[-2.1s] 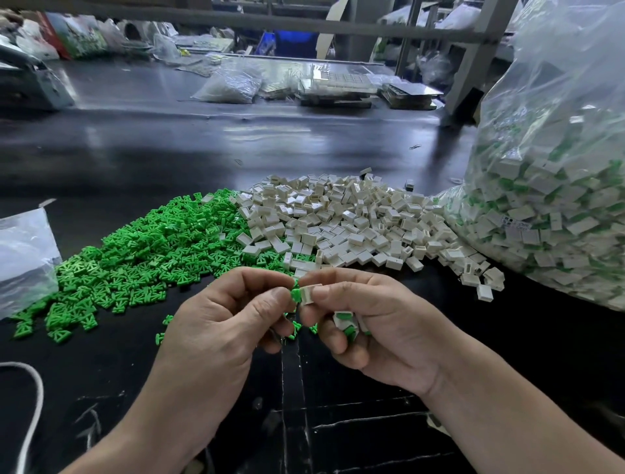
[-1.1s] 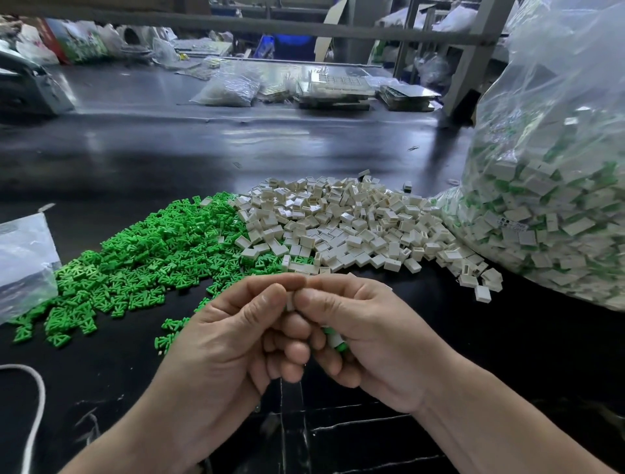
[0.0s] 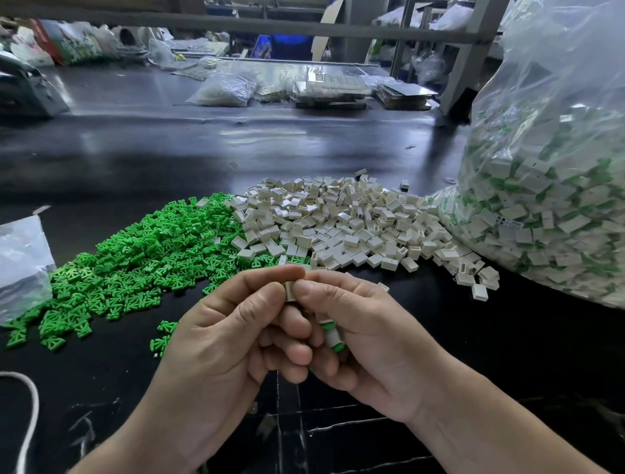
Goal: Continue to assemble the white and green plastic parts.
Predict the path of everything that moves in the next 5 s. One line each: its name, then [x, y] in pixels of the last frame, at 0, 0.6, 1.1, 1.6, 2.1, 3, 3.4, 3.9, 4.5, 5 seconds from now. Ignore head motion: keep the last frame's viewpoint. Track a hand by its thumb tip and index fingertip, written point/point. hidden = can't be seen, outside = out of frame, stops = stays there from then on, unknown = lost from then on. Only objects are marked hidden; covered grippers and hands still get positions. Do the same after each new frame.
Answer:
bunch of assembled white and green parts: [332, 335] [375, 288] [369, 294] [363, 301] [357, 307] [335, 325] [337, 333] [338, 336] [342, 345] [347, 346]
white plastic housing: hidden [323, 289] [322, 293] [337, 300] [319, 280] [298, 289] [295, 294] [292, 299] [291, 310] [293, 315]
green plastic clip: hidden hidden hidden [288, 319] [283, 297] [281, 286] [286, 293] [284, 301] [284, 311] hidden
left hand: [288, 296]/[304, 274] [293, 332]/[289, 294] [291, 362]/[285, 349] [296, 332]/[296, 316] [291, 320]/[294, 287] [280, 305]/[281, 285] [278, 305]/[290, 289] [292, 298]/[290, 281] [283, 305]/[314, 298] [285, 304]/[316, 300]
right hand: [293, 290]/[279, 314] [342, 250]/[356, 259] [314, 296]/[326, 294] [325, 296]/[334, 298] [329, 288]/[309, 276] [298, 289]/[300, 300] [294, 292]/[295, 307] [293, 296]/[293, 314] [293, 304]/[277, 315] [295, 309]/[290, 332]

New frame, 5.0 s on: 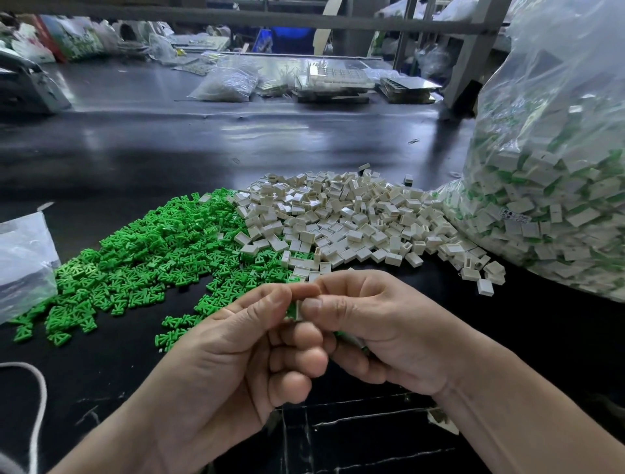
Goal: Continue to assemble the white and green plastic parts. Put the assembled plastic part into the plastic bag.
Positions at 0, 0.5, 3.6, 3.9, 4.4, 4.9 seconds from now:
left hand: [290, 298]/[321, 294] [301, 318]/[318, 283] [272, 311]/[241, 272] [264, 349]/[221, 287] [290, 326]/[269, 282] [280, 315]/[271, 306]
right hand: [300, 304]/[294, 327] [298, 293]/[277, 307] [472, 117]/[441, 117] [315, 337]/[341, 294] [308, 279]/[319, 270] [326, 273]/[333, 282]

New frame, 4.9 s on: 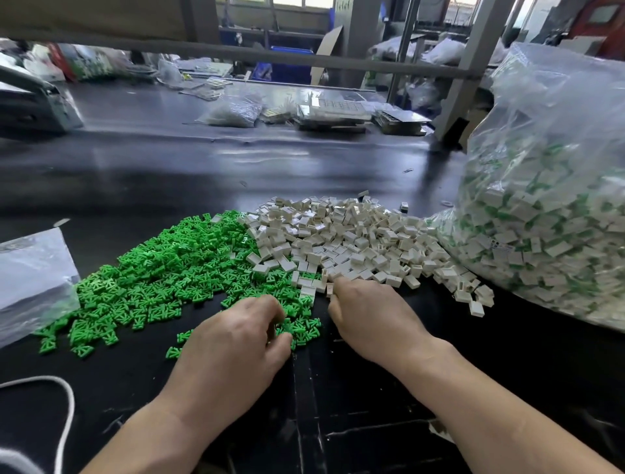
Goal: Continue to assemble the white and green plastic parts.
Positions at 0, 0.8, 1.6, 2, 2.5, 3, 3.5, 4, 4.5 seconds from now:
white plastic housing: hidden hidden [319, 289] [316, 291] [313, 293] [309, 296] [306, 305] [304, 301] [301, 308]
green plastic clip: hidden hidden hidden [312, 330] [310, 321] [304, 315] [297, 308] stops
left hand: [294, 331]/[286, 322] [265, 299]/[259, 304] [290, 308]/[286, 301] [308, 332]/[304, 324] [313, 332]/[313, 320] [300, 311]/[304, 287] [292, 304]/[297, 302] [290, 299]/[293, 299] [296, 295]/[298, 303]
right hand: [333, 293]/[340, 301] [332, 302]/[332, 298] [322, 282]/[304, 294] [300, 304]/[292, 314] [307, 297]/[295, 311] [307, 297]/[300, 301] [309, 307]/[300, 306] [309, 302]/[302, 314] [304, 308]/[298, 323]

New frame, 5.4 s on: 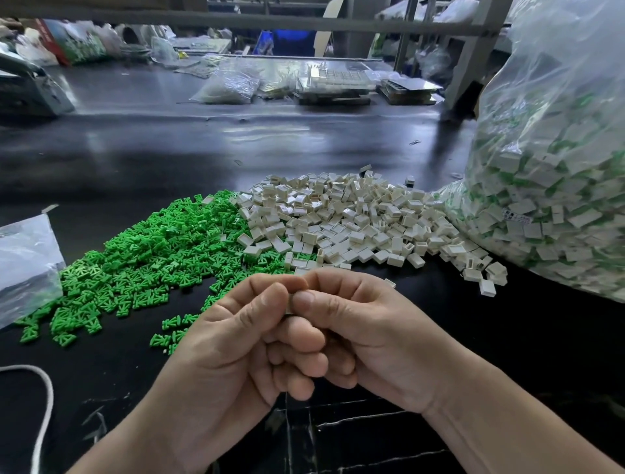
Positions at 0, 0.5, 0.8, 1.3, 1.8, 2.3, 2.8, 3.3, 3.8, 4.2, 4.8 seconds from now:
white plastic housing: [290, 304] [315, 278] hidden hidden hidden hidden hidden hidden hidden hidden hidden
green plastic clip: [296, 283] [308, 278] [413, 258] [379, 287] [348, 314] [356, 310] [347, 308] [341, 313] [333, 319] [333, 323] [333, 329]
white plastic housing: [389, 283] [389, 283] [389, 283] [358, 292] [331, 299] [340, 289] [325, 292] [310, 294] [304, 294] [297, 298] [294, 304]
left hand: [286, 297]/[308, 288] [286, 280]/[310, 269] [261, 288]/[269, 279] [285, 330]/[249, 292] [289, 341]/[287, 318] [271, 302]/[271, 312] [283, 306]/[292, 291] [287, 310]/[294, 292] [288, 304]/[295, 293] [289, 306]/[294, 299] [292, 310]/[311, 288]
right hand: [290, 299]/[277, 317] [313, 282]/[305, 297] [384, 243]/[381, 233] [362, 283]/[363, 281] [331, 300]/[310, 292] [327, 270]/[322, 295] [318, 282]/[307, 282] [302, 305]/[294, 298] [303, 297]/[299, 298] [296, 294]/[290, 304] [299, 304]/[277, 308]

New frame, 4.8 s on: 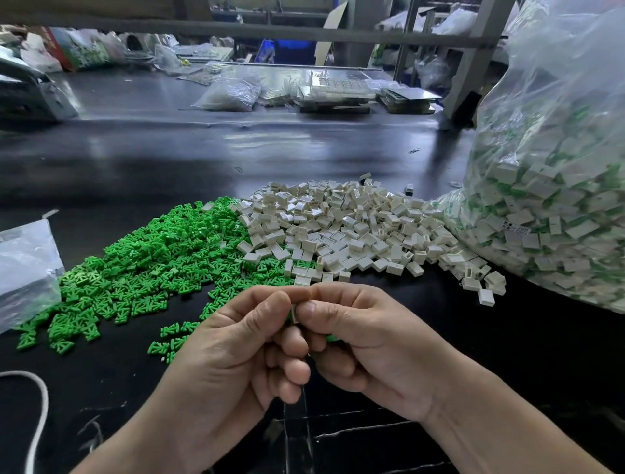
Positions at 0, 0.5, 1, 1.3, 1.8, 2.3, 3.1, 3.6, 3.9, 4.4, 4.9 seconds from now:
white plastic housing: hidden hidden hidden hidden [343, 281] [333, 283] [318, 287] [310, 316] [303, 315] [296, 304] [291, 304]
green plastic clip: hidden hidden hidden hidden [315, 351] [316, 359] [286, 298] [289, 297] [297, 303] [291, 305] [288, 302]
left hand: [292, 320]/[311, 298] [291, 309]/[307, 289] [296, 316]/[300, 297] [300, 286]/[314, 285] [297, 325]/[302, 305] [318, 371]/[311, 366] [283, 307]/[287, 289] [283, 305]/[289, 288] [290, 310]/[295, 291] [288, 309]/[289, 294] [296, 297]/[284, 292]
right hand: [298, 313]/[276, 316] [292, 302]/[288, 334] [287, 304]/[268, 316] [295, 293]/[296, 340] [384, 232]/[392, 246] [340, 289]/[346, 284] [314, 297]/[315, 293] [300, 321]/[312, 323] [297, 320]/[302, 327] [297, 306]/[284, 310] [293, 296]/[294, 316]

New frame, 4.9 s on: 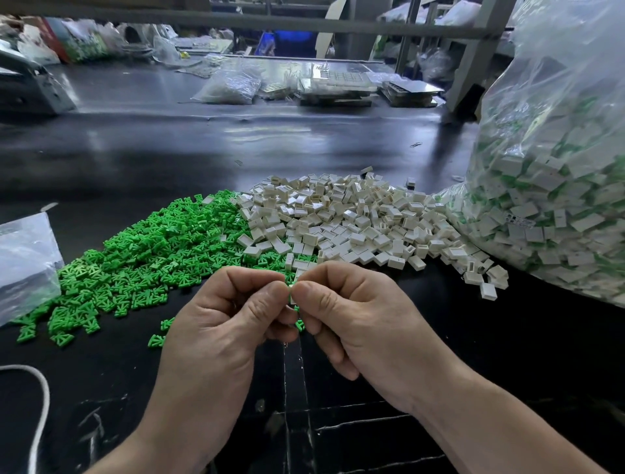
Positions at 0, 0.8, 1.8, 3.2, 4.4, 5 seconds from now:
white plastic housing: hidden hidden hidden [346, 290] [304, 296] [297, 306]
left hand: [297, 290]/[285, 284] [286, 294]/[304, 272] [291, 298]/[307, 282] [289, 356]/[303, 348] [290, 307]/[298, 298] [293, 291]/[314, 291]
right hand: [295, 289]/[295, 309] [296, 286]/[290, 306] [288, 290]/[284, 318] [327, 284]/[330, 273] [303, 297]/[300, 300] [298, 302]/[284, 317]

